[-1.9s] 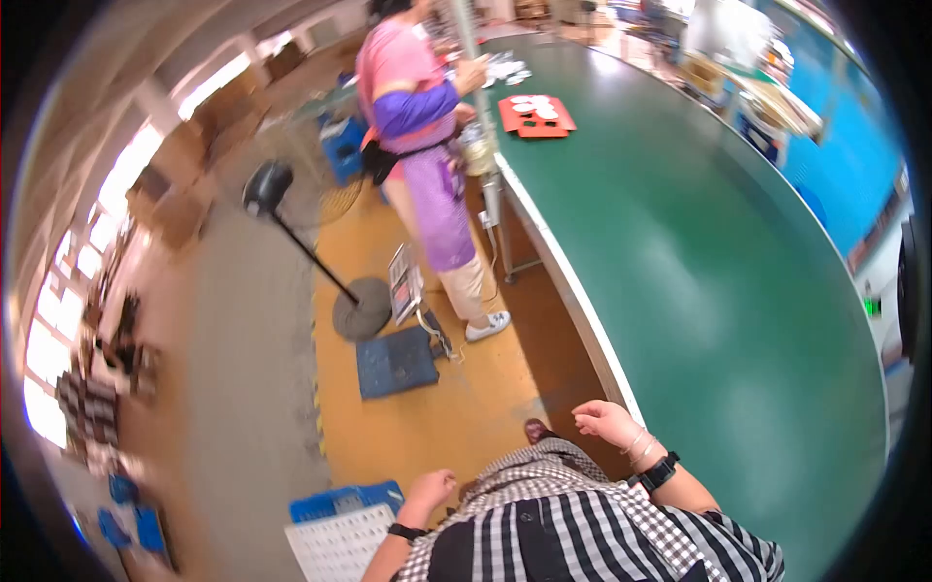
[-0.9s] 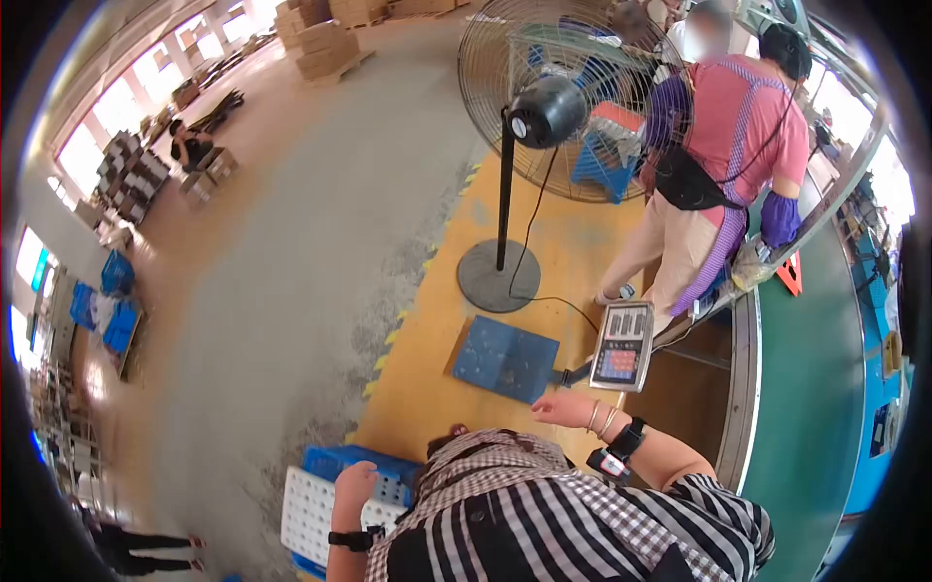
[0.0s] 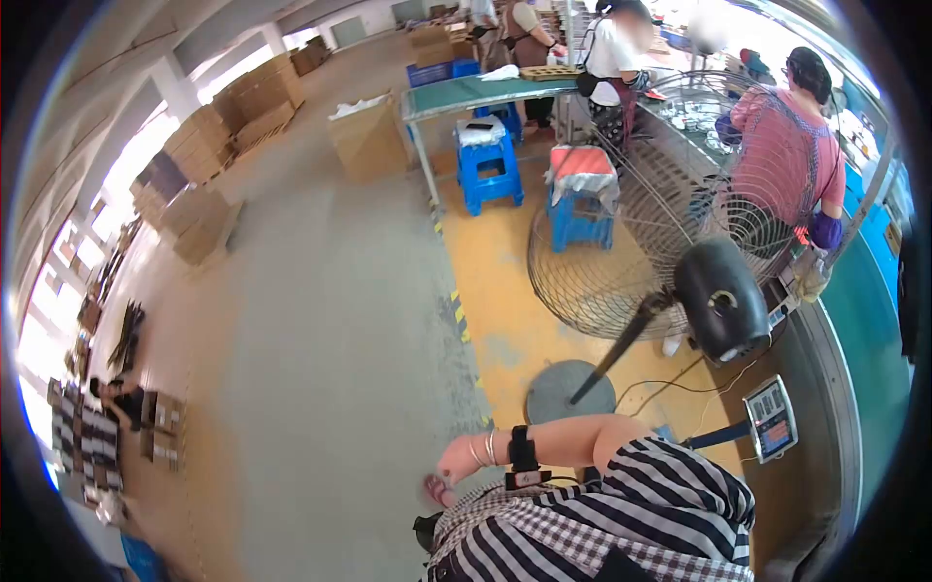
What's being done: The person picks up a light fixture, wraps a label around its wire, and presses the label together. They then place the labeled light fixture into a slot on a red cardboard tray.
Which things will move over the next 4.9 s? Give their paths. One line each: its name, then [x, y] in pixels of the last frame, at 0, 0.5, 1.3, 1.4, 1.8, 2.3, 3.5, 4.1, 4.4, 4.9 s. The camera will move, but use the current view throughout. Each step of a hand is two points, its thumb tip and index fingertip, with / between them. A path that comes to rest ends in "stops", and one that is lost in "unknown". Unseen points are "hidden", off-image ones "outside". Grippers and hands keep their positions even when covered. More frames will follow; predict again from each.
round white light fixture with red clips: hidden hidden hidden hidden hidden hidden hidden [663, 115] [658, 99] [649, 90]
left hand: [366, 576]/[360, 572] [292, 334]/[291, 333] [466, 160]/[464, 162] [495, 144]/[495, 145] [628, 86]/[627, 100] [659, 89]/[652, 100] unknown
right hand: [457, 477]/[454, 471] [381, 286]/[385, 284] [561, 177]/[567, 185] [573, 177]/[578, 186] [625, 172]/[628, 181] [666, 146]/[669, 152] unknown

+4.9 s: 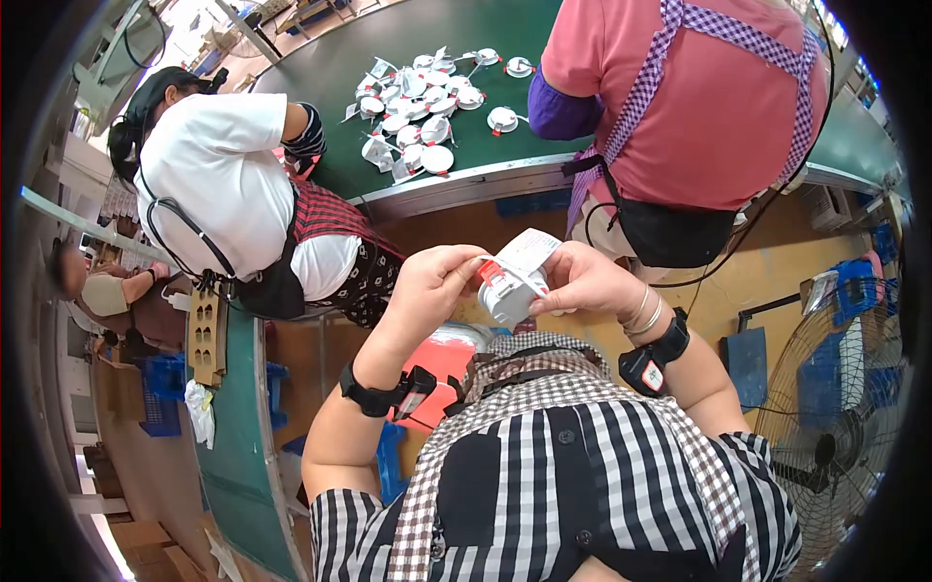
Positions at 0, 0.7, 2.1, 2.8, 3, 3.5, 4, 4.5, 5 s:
round white light fixture with red clips: [510, 294] [524, 240] [520, 210] [532, 219] [525, 206] [506, 184] [438, 91] [443, 67] [458, 46]
left hand: [482, 263]/[489, 258] [498, 248]/[494, 245] [496, 208]/[496, 207] [511, 218]/[510, 203] [504, 210]/[500, 194] [495, 199]/[493, 183] [434, 96]/[433, 95] [428, 69]/[430, 60] [443, 44]/[443, 47]
right hand: [536, 317]/[508, 281] [532, 263]/[528, 228] [525, 225]/[526, 193] [529, 222]/[547, 175] [517, 210]/[537, 167] [507, 185]/[513, 146] [482, 142]/[480, 135] [437, 71]/[447, 64] [455, 52]/[464, 46]

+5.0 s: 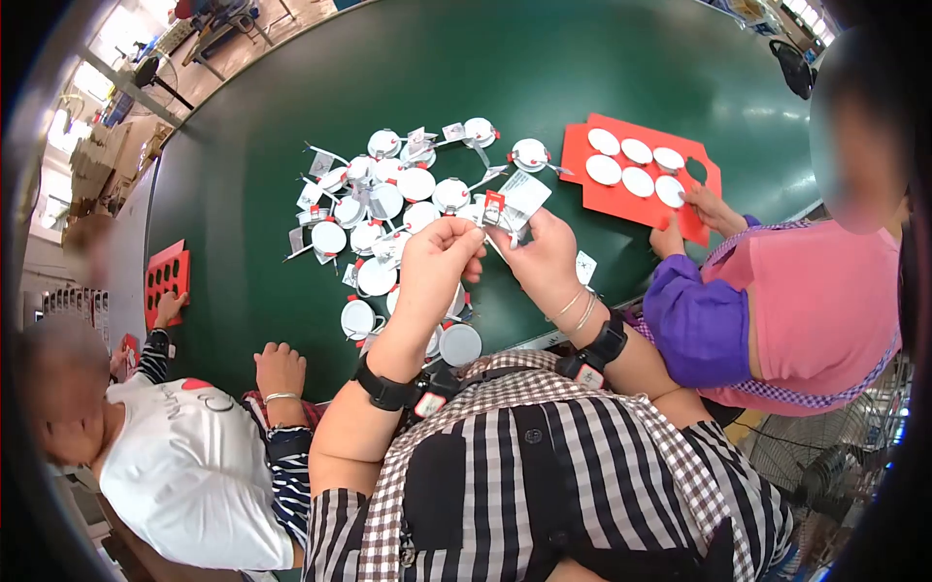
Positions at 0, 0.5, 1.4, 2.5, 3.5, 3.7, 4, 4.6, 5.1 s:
round white light fixture with red clips: [501, 227] [511, 240] [525, 290] [508, 277] [445, 269] [459, 261] [485, 248] [453, 252] [444, 261]
left hand: [479, 233]/[478, 235] [507, 250]/[483, 250] [501, 285]/[503, 278] [491, 276]/[486, 253] [426, 270]/[428, 251] [442, 258]/[441, 241] [461, 254]/[461, 236] [440, 256]/[429, 224] [432, 257]/[424, 248]
right hand: [494, 236]/[505, 214] [501, 260]/[508, 237] [529, 304]/[508, 276] [503, 276]/[500, 257] [438, 271]/[440, 256] [456, 261]/[466, 250] [484, 261]/[497, 246] [454, 240]/[446, 233] [444, 260]/[452, 257]

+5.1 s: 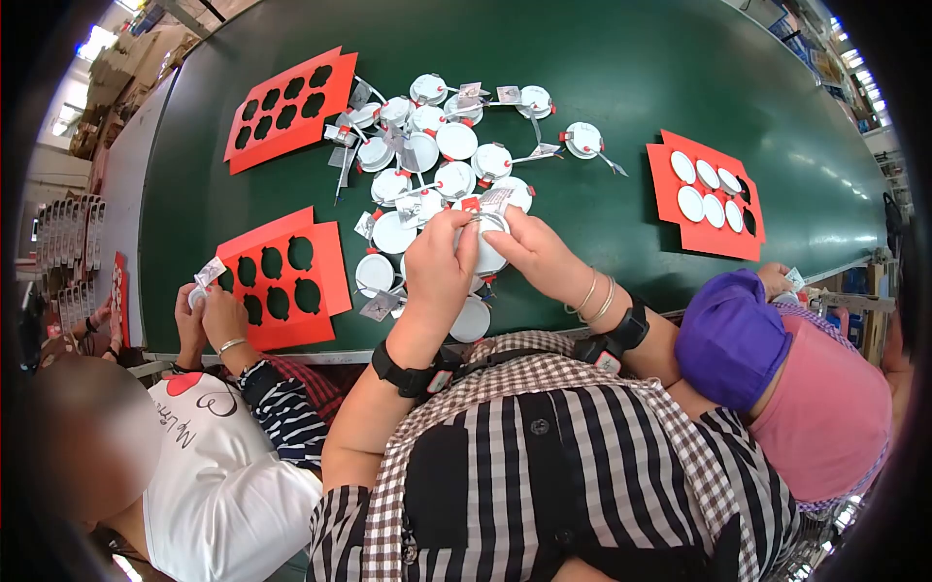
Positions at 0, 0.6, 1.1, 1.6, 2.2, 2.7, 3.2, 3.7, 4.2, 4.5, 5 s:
round white light fixture with red clips: [486, 236] [495, 191] [463, 207] [439, 200] [447, 213] [458, 234] [482, 224] [508, 205] [466, 218] [342, 189] [440, 209]
left hand: [474, 229]/[467, 217] [426, 227]/[421, 206] [452, 209]/[443, 181] [415, 206]/[413, 184] [428, 190]/[434, 181] [457, 213]/[452, 205] [473, 209]/[471, 195] [415, 200]/[436, 195] [447, 201]/[458, 204] [339, 192]/[349, 188] [427, 210]/[432, 193]
right hand: [488, 236]/[494, 232] [497, 203]/[491, 171] [468, 227]/[472, 197] [448, 221]/[463, 195] [451, 229]/[461, 204] [474, 219]/[465, 212] [492, 216]/[487, 204] [520, 239]/[514, 202] [504, 235]/[477, 230] [518, 245]/[500, 215] [456, 215]/[443, 195]

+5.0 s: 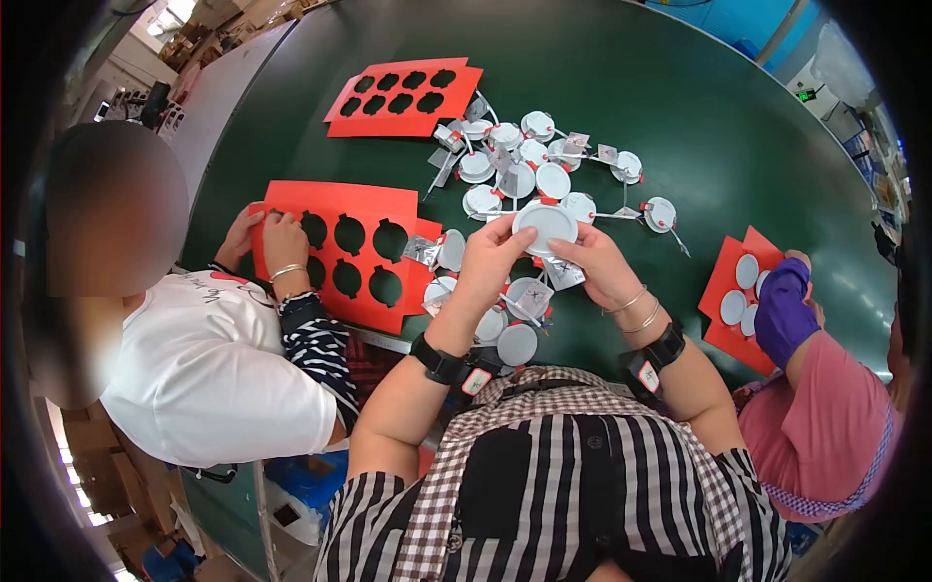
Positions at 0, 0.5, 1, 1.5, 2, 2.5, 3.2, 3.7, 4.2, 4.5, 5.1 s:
round white light fixture with red clips: [545, 230] [516, 227] [409, 134] [383, 163] [376, 161] [391, 162] stops
round white light fixture with red clips: [441, 295] [441, 295] [441, 295] [441, 295] [441, 295] [441, 295] [441, 295] [535, 309] [579, 275] [584, 280] [594, 262]
left hand: [530, 228]/[535, 216] [497, 218]/[499, 207] [397, 132]/[396, 136] [374, 162]/[371, 168] [370, 166]/[354, 165] [433, 177]/[434, 171] [445, 295]/[447, 282] [506, 272]/[509, 249] [545, 272]/[549, 267] [557, 274]/[561, 269] [568, 256]/[569, 256]
right hand: [554, 241]/[543, 221] [542, 237]/[533, 224] [628, 270]/[614, 264] [647, 272]/[634, 264] [622, 250]/[605, 234] [740, 407]/[694, 410] [647, 266]/[625, 249] [555, 309]/[534, 280] [611, 292]/[602, 257] [606, 304]/[598, 266] [612, 289]/[613, 253]

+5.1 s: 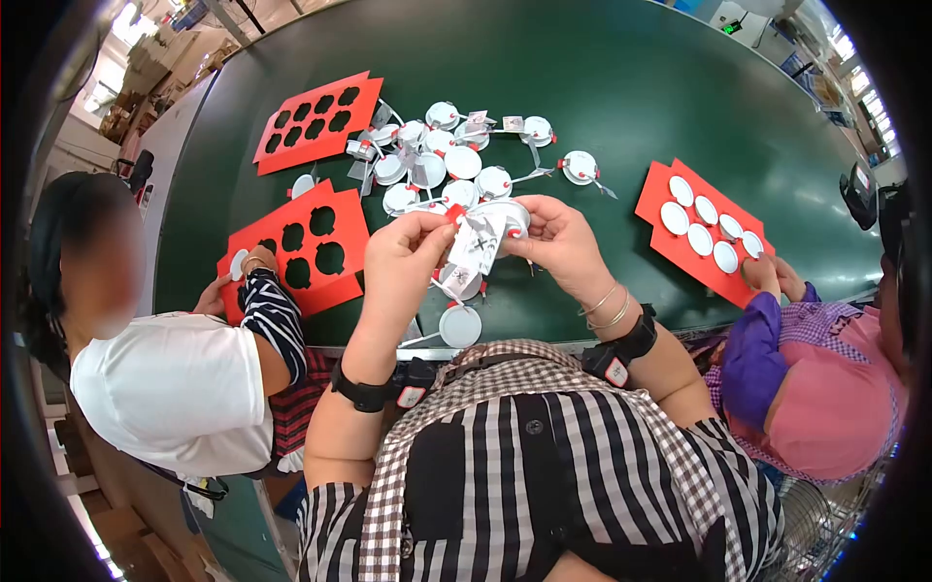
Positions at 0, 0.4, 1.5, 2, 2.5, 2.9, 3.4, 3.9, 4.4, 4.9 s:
round white light fixture with red clips: [497, 227] [497, 194] [489, 213] [494, 192] [473, 184] [436, 223] [353, 206] [338, 210] stops
round white light fixture with red clips: [432, 310] [432, 310] [432, 310] [432, 310] [432, 310] [432, 310] [432, 310] [432, 310] [388, 290] [377, 272]
left hand: [446, 226]/[451, 226] [468, 206]/[472, 191] [453, 215]/[455, 205] [457, 207]/[439, 182] [395, 211]/[421, 231] [404, 217]/[418, 242] [348, 216]/[357, 228] [359, 252]/[367, 267] [379, 284]/[363, 280] [364, 272]/[356, 270]
right hand: [503, 246]/[499, 211] [497, 212]/[507, 186] [490, 232]/[494, 198] [486, 213]/[493, 183] [484, 203]/[465, 192] [435, 234]/[419, 231] [424, 233]/[397, 223] [446, 275]/[402, 283] [560, 285]/[528, 282] [477, 251]/[466, 241]

